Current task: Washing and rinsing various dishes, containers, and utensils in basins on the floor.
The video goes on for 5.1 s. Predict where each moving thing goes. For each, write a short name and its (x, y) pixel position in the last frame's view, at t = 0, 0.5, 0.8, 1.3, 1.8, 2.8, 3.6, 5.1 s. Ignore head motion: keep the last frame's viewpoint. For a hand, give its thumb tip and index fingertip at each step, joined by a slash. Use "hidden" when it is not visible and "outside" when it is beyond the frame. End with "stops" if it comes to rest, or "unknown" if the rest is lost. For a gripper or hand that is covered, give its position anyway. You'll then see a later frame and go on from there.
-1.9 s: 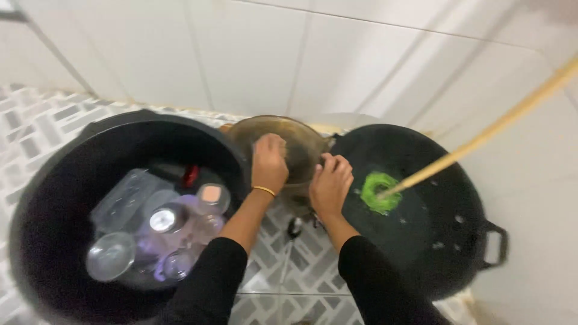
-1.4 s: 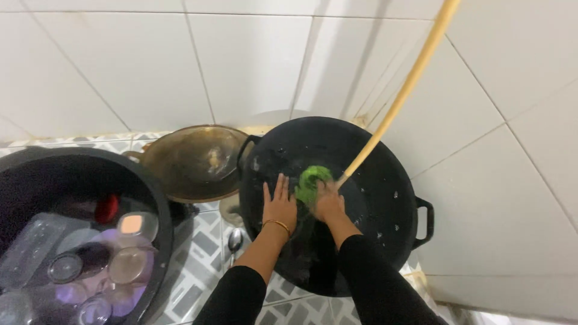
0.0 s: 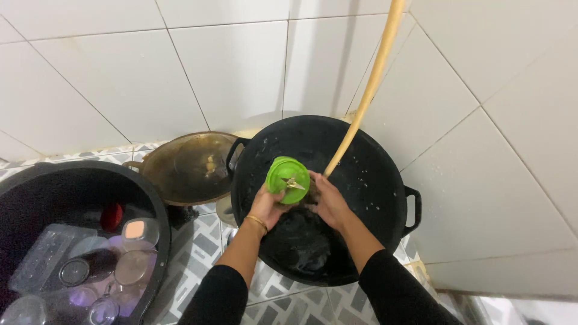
green blender blade base: (288, 181) (316, 178) (310, 184) (298, 186) (167, 196) (136, 226) stops
small clear glass jar: hidden hidden hidden hidden (213, 250) hidden hidden (290, 214)
left hand: (283, 189)/(284, 175) (305, 204)/(324, 184) (297, 177)/(293, 160) (282, 213)/(291, 176) (172, 226)/(178, 200) (255, 198)/(255, 184) (275, 191)/(282, 174) (289, 203)/(285, 208)
right hand: (316, 177)/(305, 173) (334, 167)/(313, 162) (341, 157)/(318, 161) (329, 170)/(306, 176) (189, 181)/(192, 174) (272, 179)/(270, 171) (313, 151)/(309, 151) (290, 219)/(288, 217)

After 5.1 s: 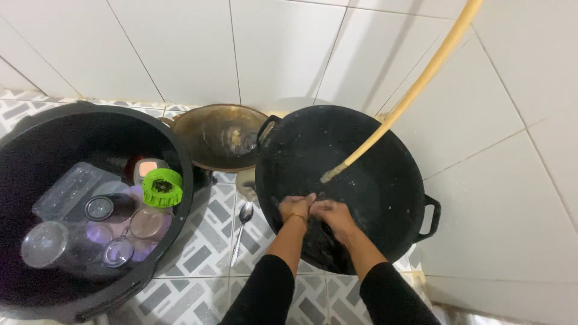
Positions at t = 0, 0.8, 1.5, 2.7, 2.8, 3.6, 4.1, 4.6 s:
small clear glass jar: (312, 206) (305, 165) (158, 195) (181, 223) (126, 223) stops
clear plastic cup: hidden hidden hidden hidden hidden hidden (145, 317) (163, 296)
left hand: (312, 195)/(307, 199) (319, 178)/(294, 156) (173, 198)/(156, 179) (204, 227)/(185, 208) (199, 243)/(183, 224) (110, 266)/(101, 253) outside outside
right hand: (313, 211)/(311, 209) (333, 165)/(325, 171) (172, 187)/(175, 182) (199, 235)/(201, 234) (198, 247)/(193, 242) outside/(154, 302) (153, 323)/(159, 312) (177, 295)/(178, 290)

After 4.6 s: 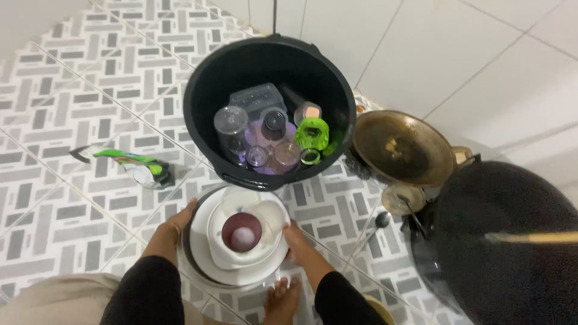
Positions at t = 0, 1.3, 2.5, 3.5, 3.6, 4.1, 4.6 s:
metal basin with stacked white plates: (237, 237) (385, 216) stops
black cup with red interior: (242, 232) (387, 209) (398, 192) (515, 239) stops
clear plastic cup: (268, 218) hidden (370, 223) (386, 207) (393, 202) (391, 186) (387, 182)
white dish with colorful print: (244, 231) (410, 216) stops
left hand: (195, 201)/(196, 221) (362, 181)/(354, 163) (381, 161)/(382, 171) (384, 233)/(385, 227) (383, 226)/(387, 222) (382, 206)/(389, 201) (387, 179)/(396, 179)
right hand: (285, 225)/(283, 222) (387, 230)/(378, 226) (450, 199)/(429, 193) (464, 237)/(453, 239) (459, 233)/(445, 226) (458, 221)/(455, 218) (422, 176)/(425, 167)

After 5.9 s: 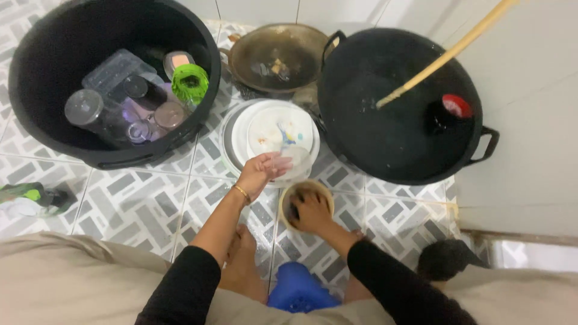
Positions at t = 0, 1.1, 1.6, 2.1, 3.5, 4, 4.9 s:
clear plastic cup: (291, 164) (287, 145) (277, 146) (277, 143) (272, 117) (266, 106) (278, 110)
dark green scouring pad: (298, 204) (293, 148) (304, 143) (298, 141) (299, 137) (296, 138) (302, 141)
left hand: (278, 167)/(281, 151) (270, 127)/(277, 155) (252, 101)/(256, 130) (268, 108)/(268, 136) (289, 130)/(272, 99) (284, 112)/(272, 95) (288, 109)/(278, 98)
right hand: (292, 219)/(291, 197) (287, 126)/(290, 131) (304, 114)/(293, 115) (288, 118)/(279, 121) (298, 100)/(290, 103) (295, 106)/(288, 107) (305, 102)/(290, 106)

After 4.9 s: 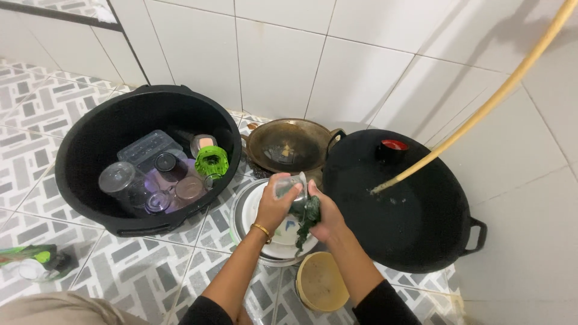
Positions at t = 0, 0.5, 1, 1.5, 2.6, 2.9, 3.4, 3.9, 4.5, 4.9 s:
clear plastic cup: (290, 188) (292, 190) (298, 181) (301, 172) (279, 179) (284, 191) (282, 223) (281, 210) (287, 197) (297, 191)
dark green scouring pad: (309, 215) (310, 212) (320, 211) (323, 205) (300, 176) (319, 190) (324, 253) (311, 278) stops
left hand: (299, 187)/(290, 177) (287, 180)/(290, 177) (305, 183)/(291, 168) (311, 172)/(295, 160) (266, 167)/(281, 171) (260, 185)/(283, 183) (256, 209)/(277, 210) (274, 202)/(269, 200) (276, 188)/(266, 193) (280, 183)/(281, 186)
right hand: (312, 183)/(300, 185) (311, 183)/(300, 184) (316, 175)/(309, 176) (321, 172)/(311, 172) (303, 186)/(303, 184) (335, 182)/(329, 192) (295, 256)/(299, 266) (356, 201)/(353, 202) (351, 180)/(347, 181) (308, 174)/(299, 181)

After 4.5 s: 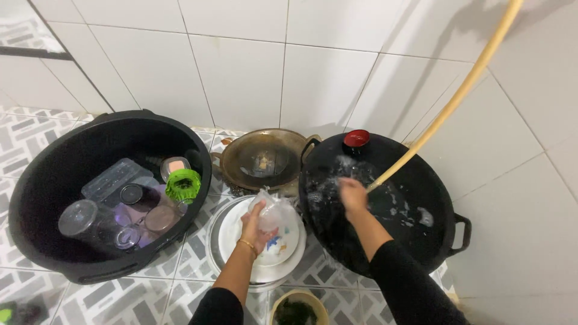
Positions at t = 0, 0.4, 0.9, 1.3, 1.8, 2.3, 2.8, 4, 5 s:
clear plastic cup: (274, 213) (281, 209) (266, 203) (272, 201) (333, 185) (354, 184) stops
white dish with colorful print: (269, 236) (269, 236) (269, 236) (269, 236) (269, 236) (269, 236) (267, 217) (268, 232) (262, 234)
left hand: (264, 202)/(255, 208) (267, 198)/(269, 199) (259, 185)/(269, 187) (250, 180)/(254, 196) (291, 275)/(301, 268) (285, 249)/(285, 245) (276, 241)/(275, 237) (250, 262)/(260, 247) (275, 199)/(258, 210)
right hand: (342, 184)/(337, 185) (295, 184)/(287, 192) (281, 195)/(276, 199) (288, 193)/(285, 193) (346, 191)/(349, 188) (358, 204)/(353, 206) (336, 194)/(332, 194) (358, 218)/(354, 219) (339, 194)/(329, 198)

